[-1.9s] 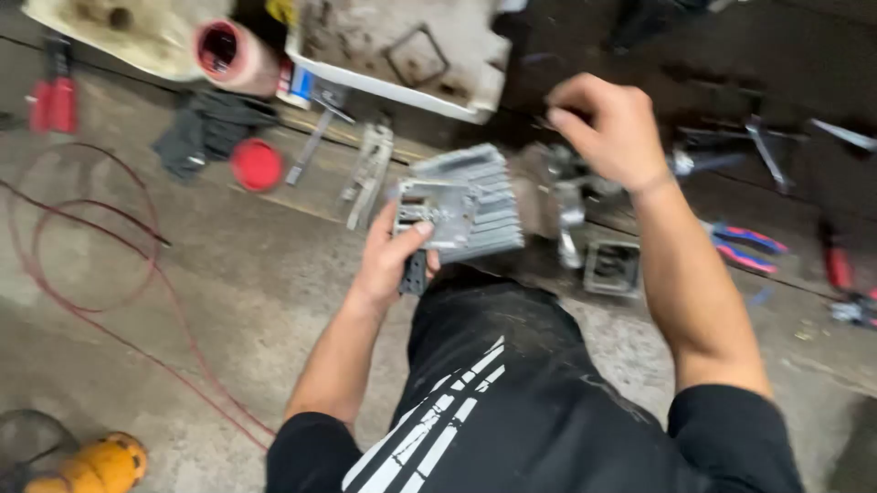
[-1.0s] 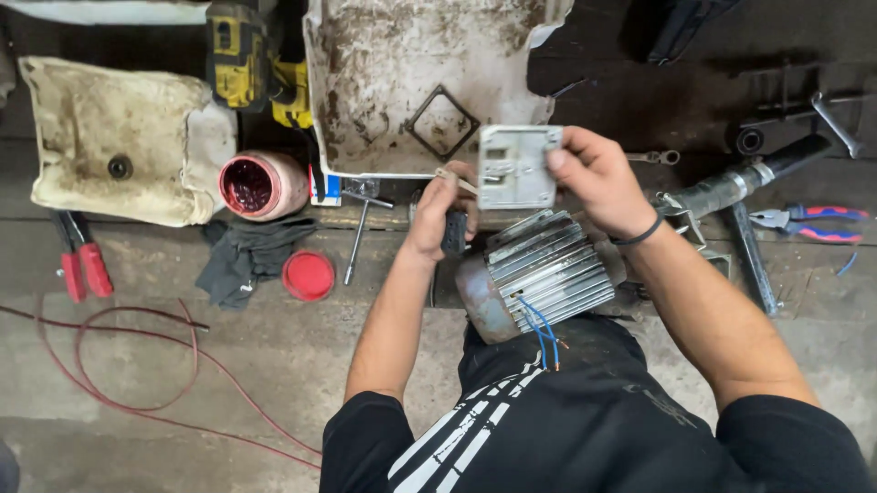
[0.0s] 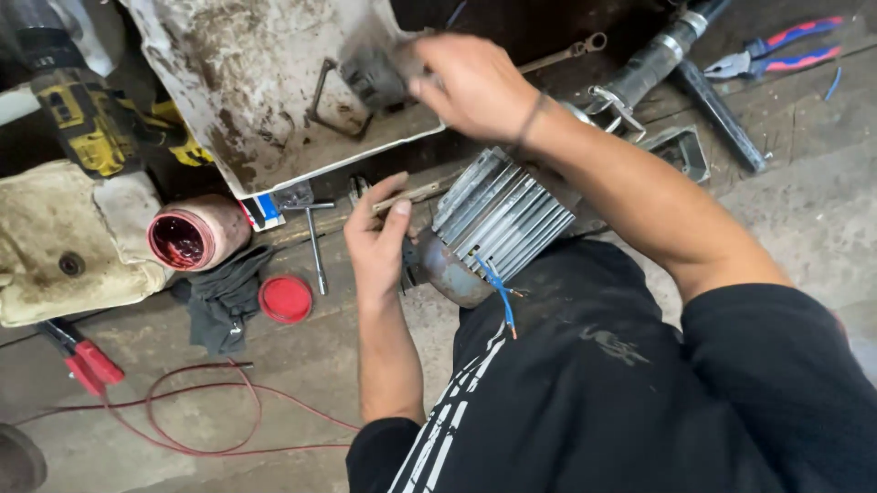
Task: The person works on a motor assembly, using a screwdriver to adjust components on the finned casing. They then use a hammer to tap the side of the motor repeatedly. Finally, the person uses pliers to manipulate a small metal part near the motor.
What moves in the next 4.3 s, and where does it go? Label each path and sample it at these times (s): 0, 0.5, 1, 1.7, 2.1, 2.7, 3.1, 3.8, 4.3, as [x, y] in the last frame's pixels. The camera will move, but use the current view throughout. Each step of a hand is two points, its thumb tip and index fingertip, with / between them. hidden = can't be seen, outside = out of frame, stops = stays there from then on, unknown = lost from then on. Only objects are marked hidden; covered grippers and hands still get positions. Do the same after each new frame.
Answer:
finned electric pump motor: [500, 219] [512, 216] [520, 222] [517, 219] [518, 221] [521, 218] [521, 218] [499, 207] [492, 207]
thin wooden stick: [408, 196] hidden hidden [568, 166] [575, 158] [583, 149] [557, 177] [519, 217] [515, 220]
left hand: [406, 201]/[402, 179] [517, 208]/[523, 202] [540, 181]/[549, 178] [548, 177]/[528, 178] [558, 169]/[544, 171] [568, 159]/[559, 161] [543, 190]/[534, 190] [498, 234]/[494, 234] [489, 244]/[486, 238]
right hand: [416, 86]/[409, 69] [583, 173]/[573, 168] [589, 163]/[574, 161] [578, 161]/[592, 142] [579, 157]/[594, 147] [587, 162]/[604, 134] [567, 178]/[568, 156] [538, 207]/[541, 199] [546, 202]/[559, 202]

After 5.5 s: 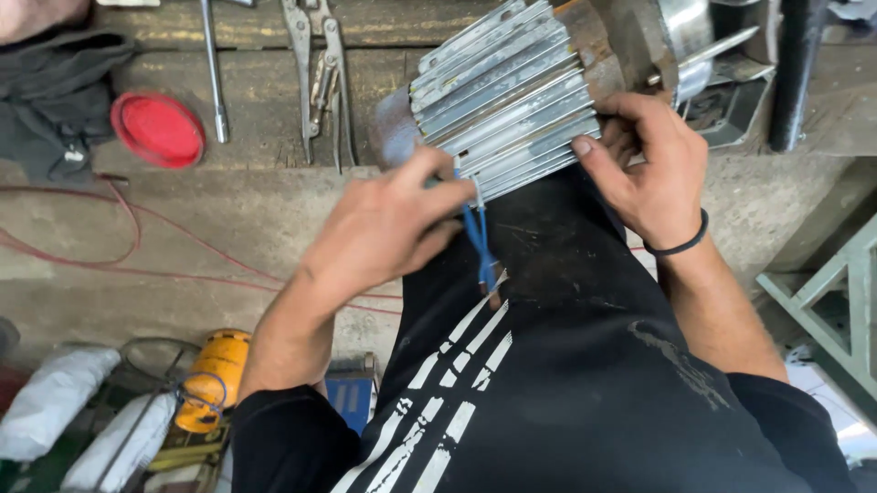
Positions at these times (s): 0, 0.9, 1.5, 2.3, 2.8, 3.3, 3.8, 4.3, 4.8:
finned electric pump motor: [502, 101] [501, 101] [496, 102] [520, 136] stops
left hand: [451, 226]/[465, 194] [419, 219]/[436, 207] [442, 231]/[424, 225] [568, 225]/[509, 168] [598, 195]/[557, 142] [548, 200]/[507, 186] [577, 183]/[550, 151] [577, 196]/[559, 168] [534, 227]/[525, 211]
right hand: [580, 137]/[606, 108] [570, 151]/[557, 138] [568, 136]/[600, 144] [693, 140]/[695, 114] [794, 116]/[783, 97] [796, 116]/[787, 97] [804, 109]/[792, 91] unknown

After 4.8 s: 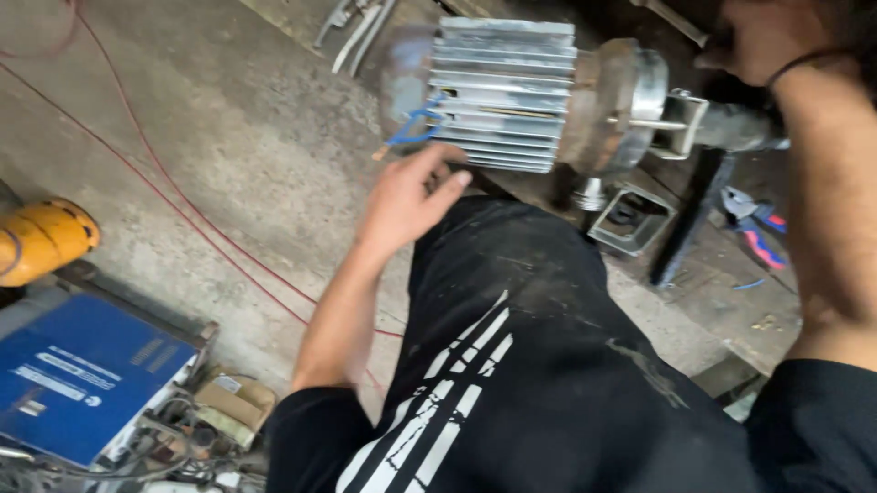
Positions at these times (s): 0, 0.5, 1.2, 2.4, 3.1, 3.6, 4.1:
small black terminal block: hidden hidden hidden hidden hidden outside [341, 8]
red and black screwdriver: [841, 274] [841, 274] [841, 274] [841, 274] [843, 244] [753, 210] [562, 139]
silver metal wrench: hidden [755, 68] [469, 117] hidden hidden hidden hidden
left hand: [461, 177]/[461, 163] [414, 143]/[414, 118] [412, 151]/[408, 102] [440, 214]/[445, 208] [274, 161]/[268, 154] [334, 7]/outside [318, 75]/[311, 57]
right hand: [699, 62]/[721, 50] [808, 32]/[806, 48] [443, 133]/[450, 118] [809, 18]/[801, 43] [818, 242]/[868, 254] [841, 264]/[808, 275] [558, 147]/[579, 119]

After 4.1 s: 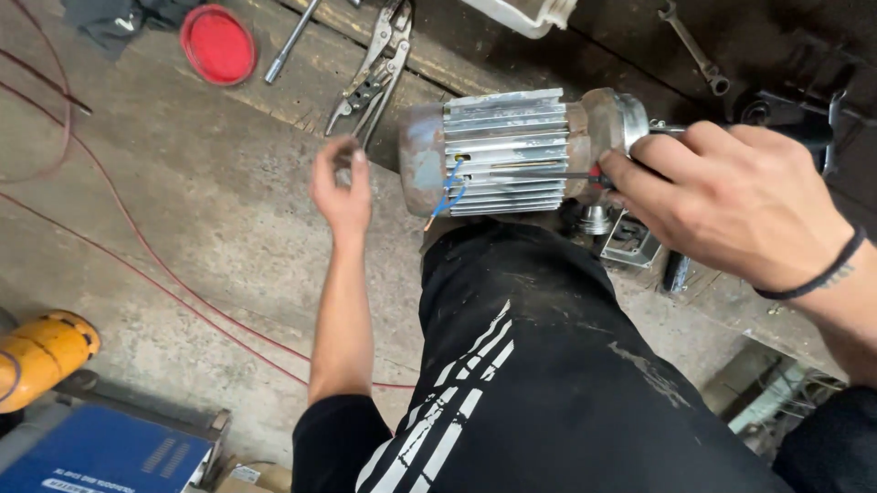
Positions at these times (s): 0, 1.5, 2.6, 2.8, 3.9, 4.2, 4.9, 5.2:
thin wooden stick: [533, 164] [533, 164] [535, 163] [507, 162] hidden hidden [564, 173] [549, 169]
red and black screwdriver: [603, 175] [601, 183] [747, 212] [700, 226] hidden hidden [590, 200] [590, 200]
left hand: [357, 154]/[348, 140] [495, 214]/[488, 172] [581, 158]/[578, 151] [547, 160]/[547, 153] [561, 165]/[575, 147] [561, 169]/[577, 147] [539, 213]/[548, 186] [563, 218]/[556, 153]
right hand: [604, 183]/[619, 158] [587, 246]/[622, 218] [735, 229]/[760, 206] [700, 246]/[710, 219] [584, 181]/[589, 163] [582, 175]/[583, 163] [597, 172]/[605, 170] [586, 157]/[591, 158]

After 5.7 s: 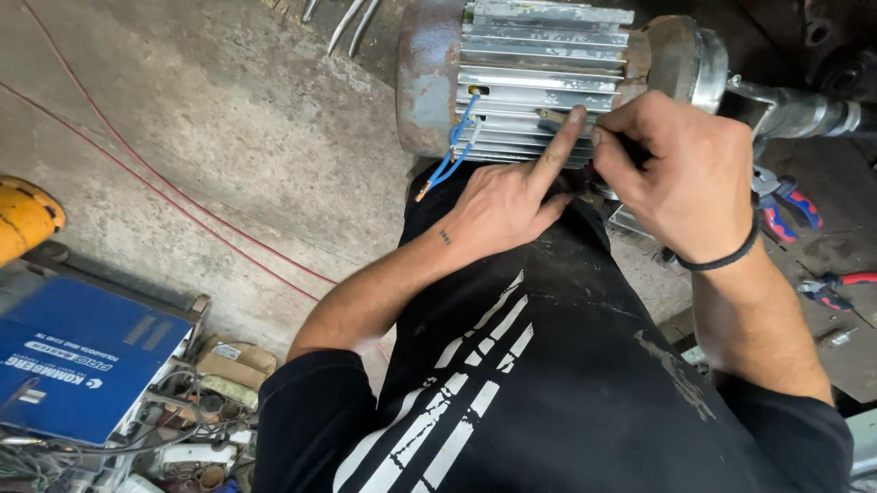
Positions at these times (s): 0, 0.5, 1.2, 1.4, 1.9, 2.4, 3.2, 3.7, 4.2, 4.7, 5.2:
thin wooden stick: [569, 119] [556, 117] [535, 114] [534, 113] [546, 120] [542, 113] [551, 113] stops
left hand: [565, 202]/[572, 114] [557, 194]/[558, 108] [545, 186]/[542, 105] [547, 186]/[543, 106] [530, 151]/[552, 109] [482, 140]/[519, 99] [499, 123]/[519, 99] [505, 121]/[523, 102] [511, 113]/[519, 105] [510, 117]/[512, 120] [505, 144]/[512, 112]
right hand: [608, 132]/[615, 130] [592, 124]/[601, 123] [575, 113]/[593, 110] [575, 115]/[596, 108] [572, 113]/[593, 104] [570, 116]/[605, 102] [592, 116]/[597, 112] [593, 121]/[596, 119] [589, 118]/[597, 117] [587, 119]/[602, 128] [603, 191]/[603, 177]

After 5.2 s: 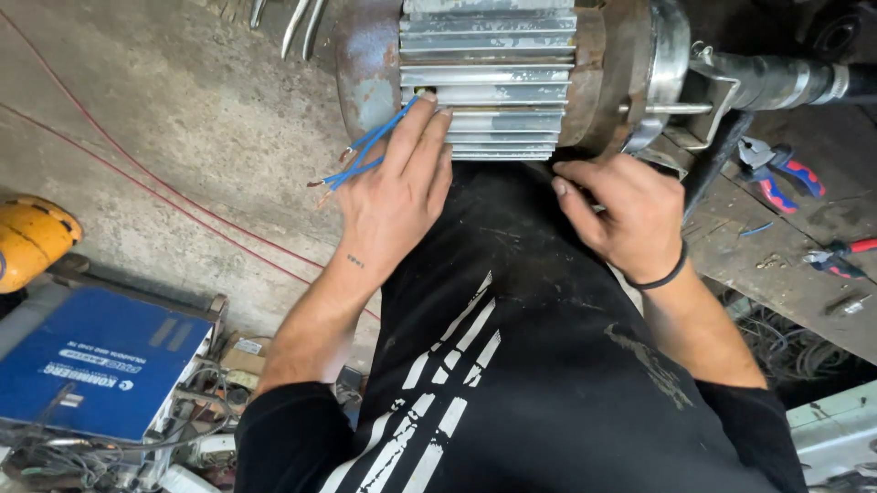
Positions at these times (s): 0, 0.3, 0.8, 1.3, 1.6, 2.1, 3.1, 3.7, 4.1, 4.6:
thin wooden stick: [496, 108] [496, 108] [496, 108] [496, 108] [496, 108] [496, 108] hidden hidden [517, 73] [508, 161]
red and black screwdriver: hidden hidden [602, 161] [658, 234] [639, 229] [551, 208] [771, 246] [770, 242] [758, 260] [799, 221]
left hand: [446, 143]/[448, 110] [450, 136]/[446, 105] [468, 189]/[483, 157] [460, 204]/[473, 173] [452, 183]/[451, 119] [461, 190]/[447, 111] [564, 107]/[566, 116] [562, 101]/[583, 110] [542, 113]/[587, 107] [499, 164]/[501, 155]
right hand: [557, 183]/[556, 169] [561, 146]/[571, 120] [607, 178]/[633, 150] [671, 260]/[700, 231] [846, 368]/[821, 292] [533, 248]/[576, 176] outside/[861, 267] outside/[875, 243] [820, 279]/[823, 243] outside/[845, 197]

